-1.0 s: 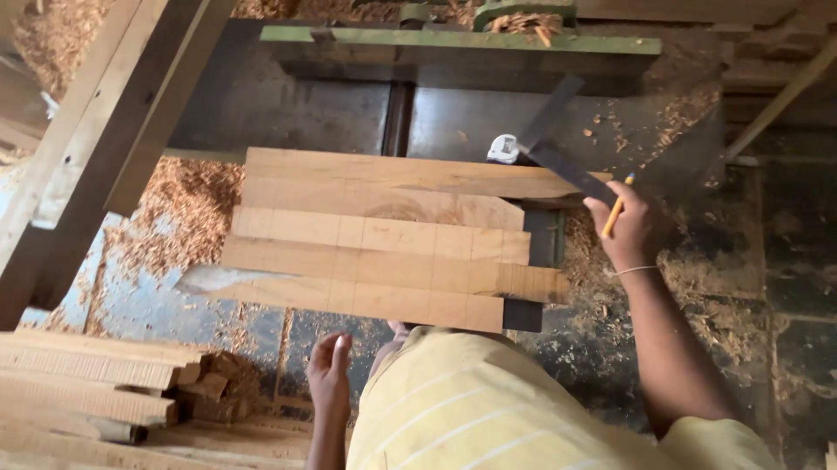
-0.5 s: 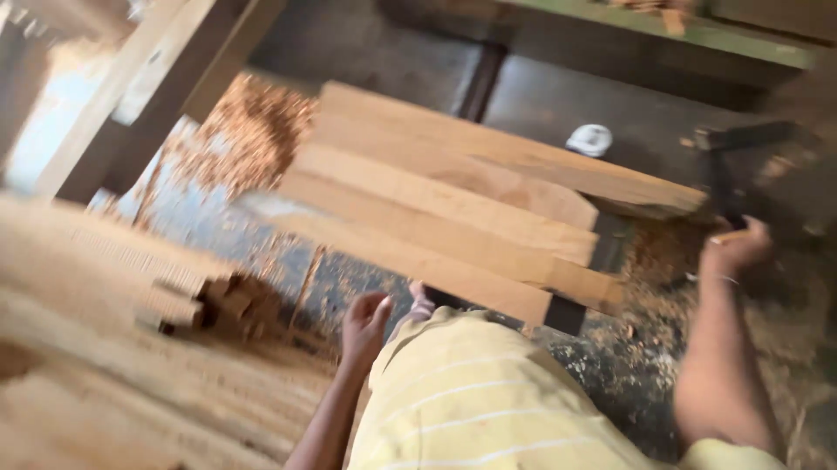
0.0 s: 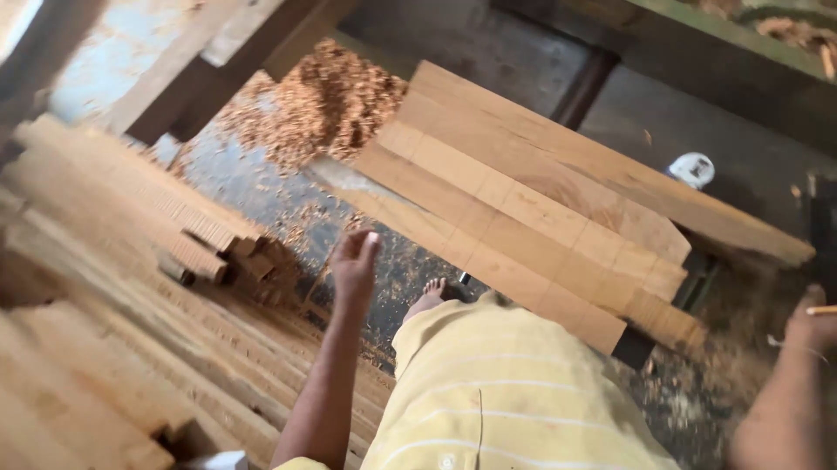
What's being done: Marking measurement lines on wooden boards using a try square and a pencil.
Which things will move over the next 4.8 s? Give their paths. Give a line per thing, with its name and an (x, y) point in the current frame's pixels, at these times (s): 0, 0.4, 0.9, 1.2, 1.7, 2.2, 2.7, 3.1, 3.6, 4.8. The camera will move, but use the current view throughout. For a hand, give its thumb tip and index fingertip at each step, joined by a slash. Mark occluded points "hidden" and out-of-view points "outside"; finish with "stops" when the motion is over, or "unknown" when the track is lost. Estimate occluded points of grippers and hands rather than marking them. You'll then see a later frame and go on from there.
yellow pencil: (823, 311) (798, 419) (695, 372) (712, 382) (664, 390) (731, 351) (795, 319) (797, 291) hidden (619, 307)
long wooden board with tapered end: (608, 167) (608, 167) (608, 167) (608, 167) (608, 167) (608, 167) (589, 182) (596, 177) (808, 141) (468, 230)
left hand: (377, 237)/(376, 231) (303, 153)/(300, 151) (310, 140)/(310, 136) (314, 139)/(313, 139) (317, 147)/(314, 141) (363, 133)/(355, 126) (435, 68)/(428, 91) (443, 73)/(425, 89) (448, 127)/(417, 78) (435, 203)/(460, 205)
right hand: (835, 297)/(832, 295) (819, 393)/(818, 385) (701, 335)/(705, 339) (711, 349)/(718, 352) (667, 357)/(675, 360) (729, 316)/(735, 321) (788, 288)/(791, 310) (786, 259)/(799, 273) outside (552, 334)/(602, 253)

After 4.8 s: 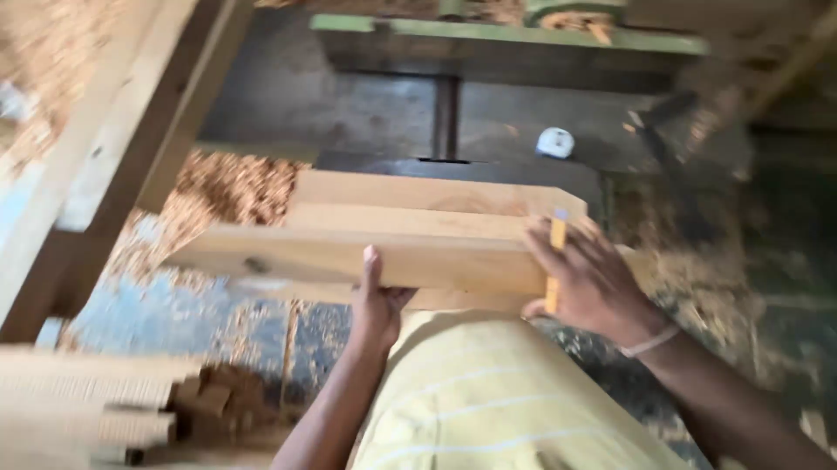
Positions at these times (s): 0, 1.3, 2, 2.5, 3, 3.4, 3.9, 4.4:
black try square: (662, 159) hidden (265, 259) (342, 281) (371, 289) (381, 279) (408, 277) (407, 278)
yellow pencil: (556, 261) hidden (408, 302) (475, 261) (454, 238) (328, 242) (318, 257) (314, 260)
long wooden board with tapered end: (405, 261) (481, 241) stops
left hand: (365, 254)/(386, 243) (470, 336)/(463, 322) (169, 465)/(64, 313) (416, 240)/(395, 246) (428, 244)/(421, 251) (443, 242)/(419, 240) (443, 211)/(436, 198) (431, 218)/(427, 205)

